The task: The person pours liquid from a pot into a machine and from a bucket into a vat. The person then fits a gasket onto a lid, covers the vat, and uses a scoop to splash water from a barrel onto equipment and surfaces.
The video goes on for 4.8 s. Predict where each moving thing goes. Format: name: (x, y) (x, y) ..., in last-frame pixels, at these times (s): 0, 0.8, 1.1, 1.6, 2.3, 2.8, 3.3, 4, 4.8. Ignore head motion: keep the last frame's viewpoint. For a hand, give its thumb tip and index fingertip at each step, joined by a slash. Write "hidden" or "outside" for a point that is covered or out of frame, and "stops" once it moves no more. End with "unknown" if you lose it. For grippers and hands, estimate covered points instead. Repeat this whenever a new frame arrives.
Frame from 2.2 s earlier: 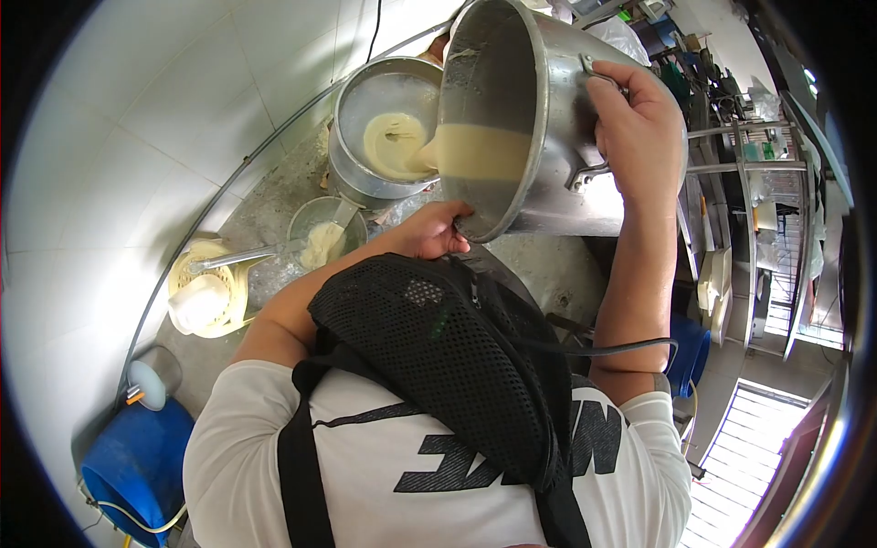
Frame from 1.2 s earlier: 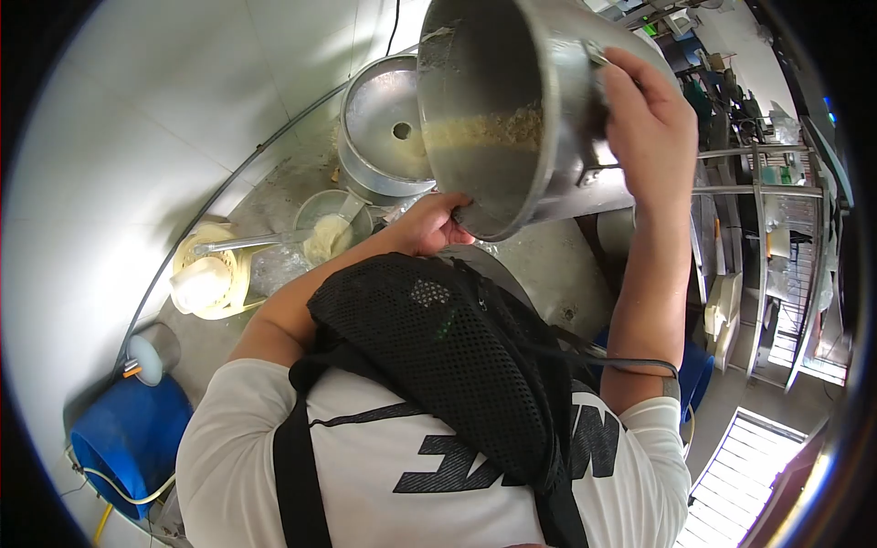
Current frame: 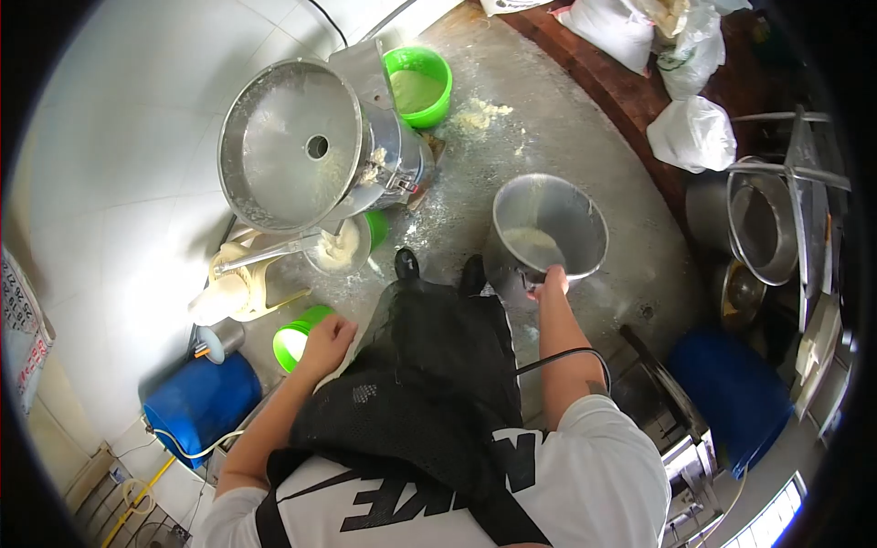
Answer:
large metal pot: (548, 233) (502, 157) stops
green plastic bucket: (300, 338) (300, 338) (300, 338) (300, 338) (300, 338) (300, 338) (300, 338) (300, 338) (297, 359)
left hand: (353, 327)/(345, 333) (328, 349)/(326, 353) (283, 351)/(284, 354) (208, 352)/(212, 358) (233, 407)/(243, 412) (261, 432)/(270, 434) (282, 489)/(289, 487) (290, 429)/(294, 428) (294, 393)/(298, 390)
right hand: (550, 269)/(549, 271) (488, 220)/(490, 220) (530, 190)/(528, 187) unknown

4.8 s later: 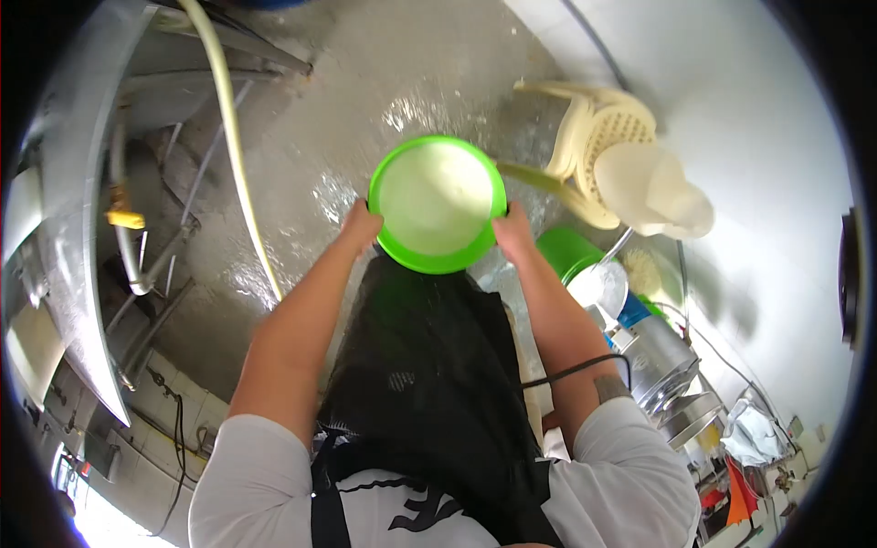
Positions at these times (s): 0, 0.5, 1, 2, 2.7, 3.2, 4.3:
green plastic bucket: (437, 204) (53, 415) hidden hidden hidden hidden hidden

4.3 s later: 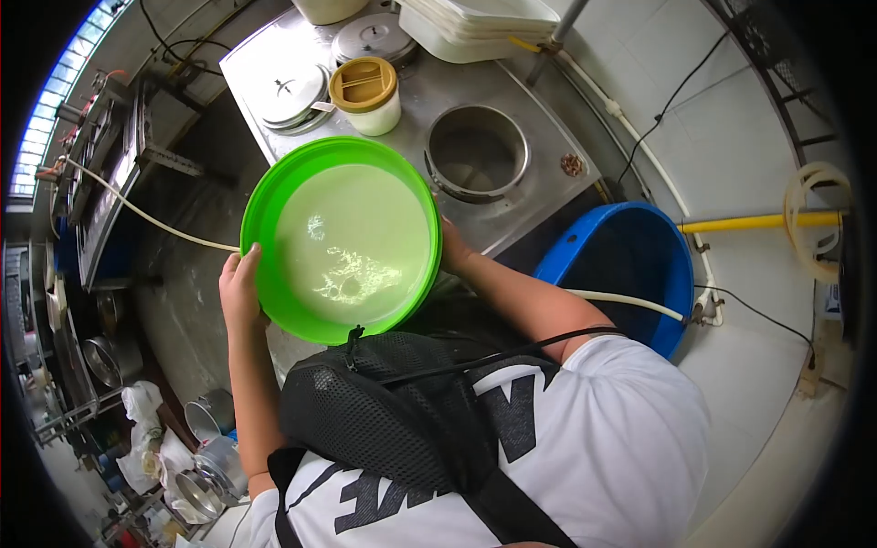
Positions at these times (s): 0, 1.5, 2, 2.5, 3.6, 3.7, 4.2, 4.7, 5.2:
green plastic bucket: (341, 240) (378, 215) (383, 217) (382, 211) (381, 198) (364, 200) (216, 295) (230, 286) (227, 281)
left hand: (255, 244)/(261, 254) (338, 112)/(351, 124) (365, 103)/(373, 112) (425, 65)/(423, 80) (449, 39)/(435, 50) (366, 62)/(376, 71) (158, 372)/(156, 357) (214, 430)/(217, 427) (257, 447)/(265, 453)
right hand: (407, 220)/(398, 204) (410, 205)/(395, 187) (406, 207)/(392, 186) (396, 206)/(382, 183) (396, 191)/(376, 175) (397, 190)/(377, 175) (243, 285)/(253, 284) (227, 308)/(232, 297) (212, 292)/(214, 283)

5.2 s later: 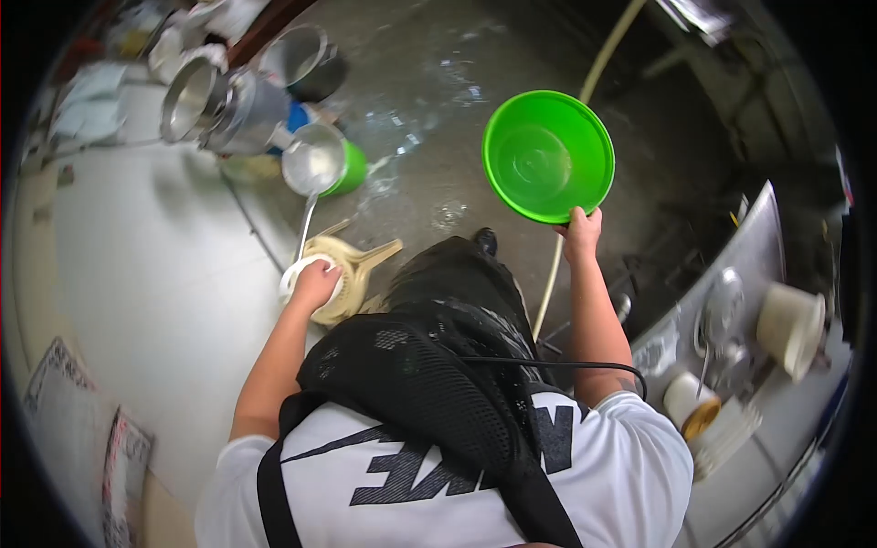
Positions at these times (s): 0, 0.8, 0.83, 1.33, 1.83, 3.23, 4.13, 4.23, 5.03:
green plastic bucket: (548, 158) (514, 174) stops
long-handled mesh strainer: (315, 159) (316, 161) (317, 161) (310, 154) (376, 55) outside (549, 255) (517, 303) (431, 416)
left hand: (338, 270)/(326, 268) (303, 244)/(293, 245) (301, 244)/(293, 245) (271, 232)/(268, 231) (304, 107)/(306, 109) outside (561, 23)/(583, 53) (556, 84)/(574, 118) (584, 364)/(591, 359)
right hand: (573, 208)/(580, 202) (491, 182)/(499, 186) (485, 181)/(493, 184) (503, 165)/(512, 166) (532, 109)/(538, 112) (516, 55)/(518, 72) (378, 191)/(380, 199) (380, 205)/(384, 213) (416, 435)/(416, 432)

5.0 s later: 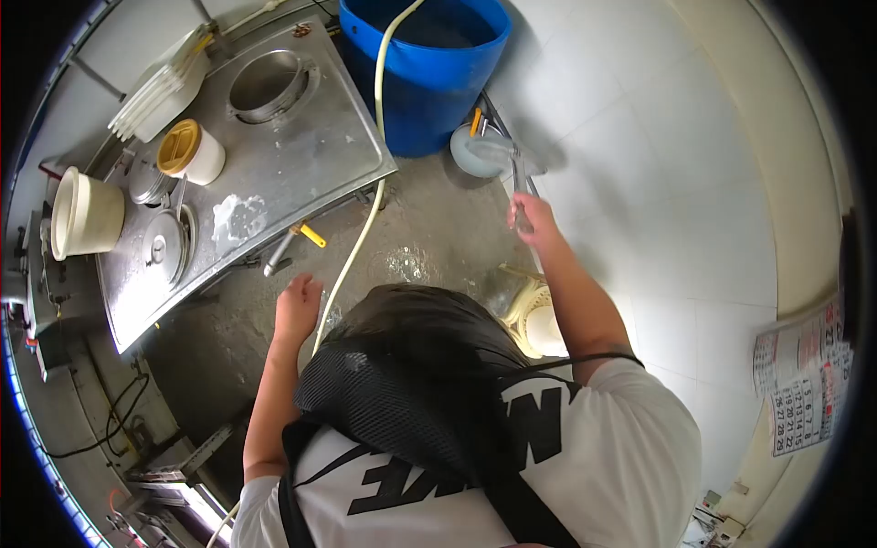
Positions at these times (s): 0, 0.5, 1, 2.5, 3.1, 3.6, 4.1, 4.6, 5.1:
white plastic scoop: (545, 329) (545, 329) (551, 327) (461, 54) (431, 39) (539, 7) (565, 137) (601, 147) (527, 18)
left hand: (320, 284)/(312, 276) (373, 238)/(360, 231) (483, 200)/(469, 185) (331, 170)/(319, 181) (338, 130)/(327, 141) (432, 40)/(419, 44) (513, 110)/(510, 117) (531, 104)/(528, 104) (399, 80)/(374, 67)
right hand: (516, 194)/(515, 199) (539, 255)/(537, 260) (553, 342)/(567, 347) (441, 56)/(446, 50) (438, 34)/(441, 32) outside (539, 86)/(547, 87) (579, 95)/(587, 100) outside

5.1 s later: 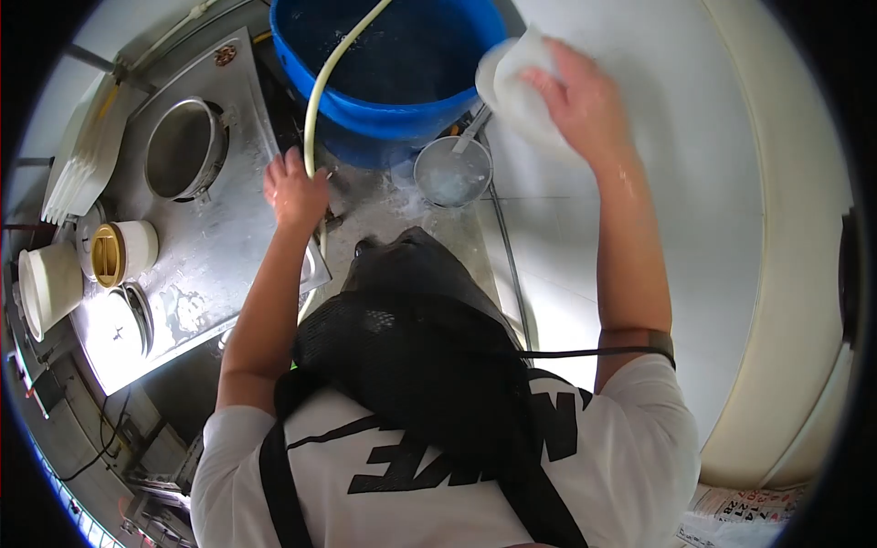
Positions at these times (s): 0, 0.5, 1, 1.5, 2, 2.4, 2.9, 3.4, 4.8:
white plastic scoop: (528, 89) (398, 45) (400, 50) (377, 77) (473, 42) (537, 226) (572, 199) (550, 96) (413, 45)
left hand: (327, 171)/(295, 150) (324, 210)/(261, 192) (323, 209)/(262, 188) (323, 209)/(263, 188) (322, 208)/(264, 190) (430, 193)/(410, 167) (421, 152)/(415, 137) (309, 243)/(264, 237) (306, 219)/(266, 237)
right hand: (524, 80)/(536, 56) (416, 68)/(418, 61) (407, 94)/(407, 85) (383, 92)/(383, 88) (515, 39)/(510, 37) (514, 167)/(521, 155) (528, 144)/(542, 131) (569, 108)/(584, 83) (424, 22)/(431, 22)

